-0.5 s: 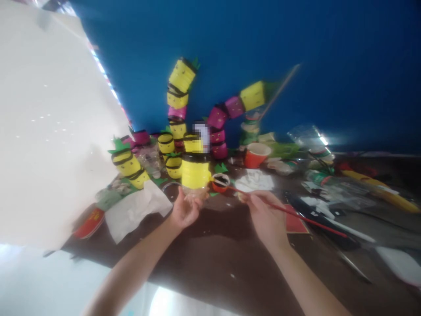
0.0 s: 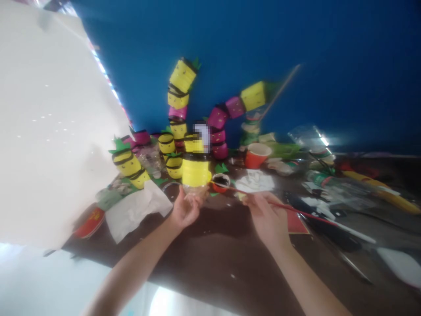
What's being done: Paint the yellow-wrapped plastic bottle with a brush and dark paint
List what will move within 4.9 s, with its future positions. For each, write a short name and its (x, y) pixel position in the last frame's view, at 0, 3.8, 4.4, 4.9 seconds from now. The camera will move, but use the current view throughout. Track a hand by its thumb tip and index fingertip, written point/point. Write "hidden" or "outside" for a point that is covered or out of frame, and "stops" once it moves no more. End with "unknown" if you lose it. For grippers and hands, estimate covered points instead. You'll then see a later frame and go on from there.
yellow cut plastic bottle with black rim: (196, 176) (192, 173) (189, 171) (187, 170)
long red paintbrush: (276, 206) hidden hidden (307, 224)
left hand: (183, 184)/(201, 184) (181, 185)/(197, 181) (179, 183)/(195, 180) (178, 181)/(193, 180)

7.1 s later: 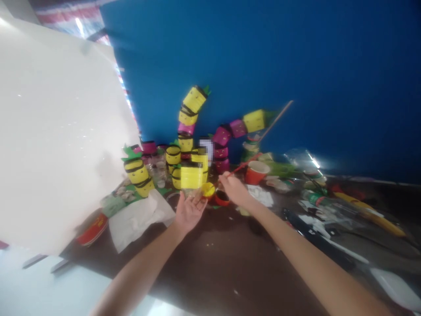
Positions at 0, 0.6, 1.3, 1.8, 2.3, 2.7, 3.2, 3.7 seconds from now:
yellow cut plastic bottle with black rim: (191, 179) (201, 184) stops
long red paintbrush: (230, 173) (280, 209) (277, 221) (280, 221) stops
left hand: (182, 189)/(196, 189) (189, 193)/(201, 190) (191, 194)/(202, 190) (190, 194)/(202, 192) stops
right hand: (220, 175)/(221, 183) (267, 198)/(264, 203) (254, 211)/(252, 211) stops

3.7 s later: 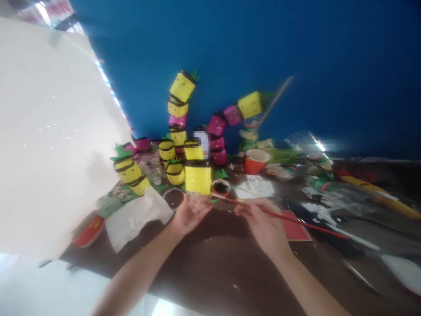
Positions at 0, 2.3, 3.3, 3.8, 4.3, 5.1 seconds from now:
long red paintbrush: (278, 215) hidden (290, 229) (290, 228) (289, 227) (286, 227)
left hand: (185, 191)/(200, 187) (193, 196)/(203, 196) (194, 198)/(204, 190) (191, 194)/(203, 187) (189, 193)/(202, 187) (189, 191)/(201, 185)

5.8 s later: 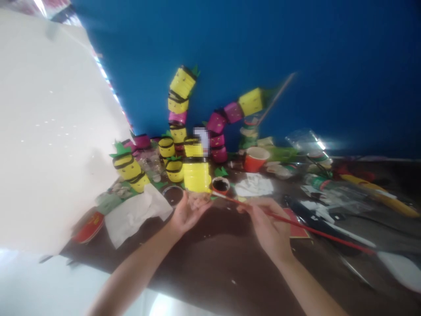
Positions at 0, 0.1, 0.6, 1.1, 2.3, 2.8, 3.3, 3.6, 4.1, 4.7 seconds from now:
long red paintbrush: (288, 221) (285, 224) (282, 225) (280, 225) (289, 223) (287, 223) (285, 224) (289, 227) stops

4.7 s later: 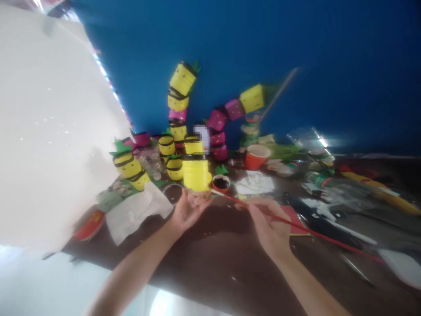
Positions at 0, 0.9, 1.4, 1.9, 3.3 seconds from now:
long red paintbrush: (291, 225) (291, 220) (292, 219) (289, 216) (298, 211)
right hand: (250, 205)/(247, 204) (254, 202)/(250, 201) (253, 202)/(250, 200) (254, 200)/(251, 199) (266, 195)/(264, 197)

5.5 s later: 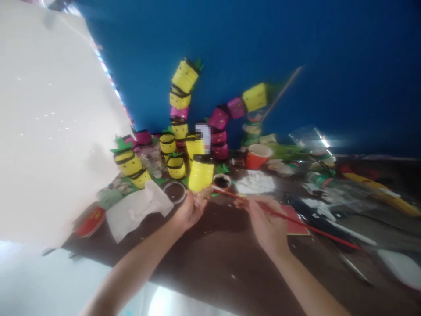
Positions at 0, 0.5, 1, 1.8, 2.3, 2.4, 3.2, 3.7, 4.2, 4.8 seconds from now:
long red paintbrush: (284, 217) (283, 213) (276, 205) (275, 206) (275, 206) (276, 205) (265, 200) (264, 201) (265, 202) (268, 205)
right hand: (250, 203)/(248, 200) (250, 202)/(249, 199) (260, 195)/(257, 200) (258, 197)/(255, 202) (257, 196)/(253, 201) (255, 194)/(252, 199) (256, 194)/(255, 199) (254, 196)/(251, 200) (256, 195)/(255, 200) (253, 199)/(254, 201)

